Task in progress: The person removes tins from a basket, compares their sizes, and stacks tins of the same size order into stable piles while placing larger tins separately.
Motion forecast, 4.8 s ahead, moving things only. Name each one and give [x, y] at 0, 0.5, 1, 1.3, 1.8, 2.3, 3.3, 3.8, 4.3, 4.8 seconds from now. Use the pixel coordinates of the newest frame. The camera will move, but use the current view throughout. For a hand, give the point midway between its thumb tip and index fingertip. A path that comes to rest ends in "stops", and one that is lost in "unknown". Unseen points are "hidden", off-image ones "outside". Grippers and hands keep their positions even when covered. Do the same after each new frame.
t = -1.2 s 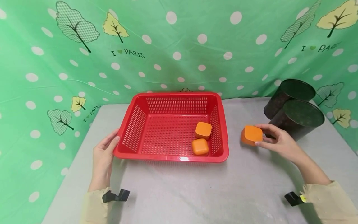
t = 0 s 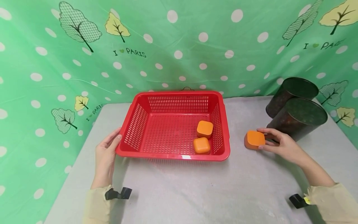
orange square tin: [201, 146] [201, 146] [201, 146] [201, 146] [201, 146] [201, 146] [201, 146] [198, 146] [196, 145] [190, 134]
right hand: [259, 139] [262, 134] [263, 131] [261, 131] [252, 130] [234, 133] [195, 144] [192, 148] [190, 147] [187, 132]

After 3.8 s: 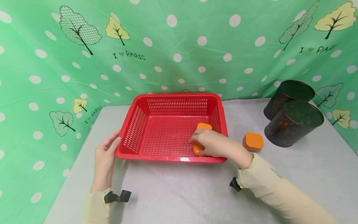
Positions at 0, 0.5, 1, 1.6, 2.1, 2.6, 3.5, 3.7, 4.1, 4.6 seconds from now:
orange square tin: [197, 148] [195, 147] [189, 136] [197, 128] [214, 124] [237, 123] [258, 133] [258, 135] stops
right hand: [192, 150] [189, 149] [186, 134] [198, 126] [217, 123] [239, 122] [259, 134] [260, 136] stops

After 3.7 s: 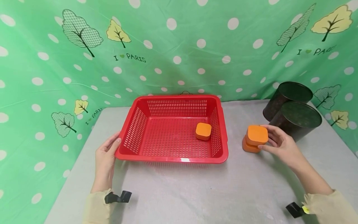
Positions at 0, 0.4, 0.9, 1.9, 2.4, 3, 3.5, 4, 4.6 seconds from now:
orange square tin: [203, 131] [203, 131] [203, 131] [203, 131] [203, 131] [203, 131] [203, 131] [192, 129] [193, 129]
right hand: [259, 137] [259, 139] [259, 139] [268, 132] [261, 128] [215, 125] [199, 120] [192, 122] [193, 121]

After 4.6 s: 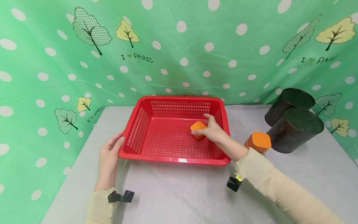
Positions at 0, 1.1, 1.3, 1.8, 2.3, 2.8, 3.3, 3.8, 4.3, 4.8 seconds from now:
orange square tin: [198, 130] [188, 132] [188, 132] [188, 133] [188, 133] [188, 133] [188, 134] [186, 136] [183, 130] [179, 121]
right hand: [197, 122] [189, 129] [189, 131] [188, 121] [182, 96] [181, 125] [184, 133] [185, 135] [182, 128] [179, 118]

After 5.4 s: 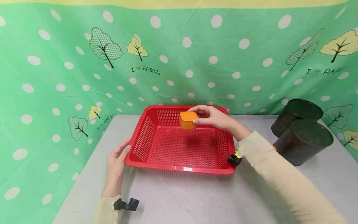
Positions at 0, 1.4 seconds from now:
orange square tin: [189, 120] [269, 143]
right hand: [189, 117] [274, 142]

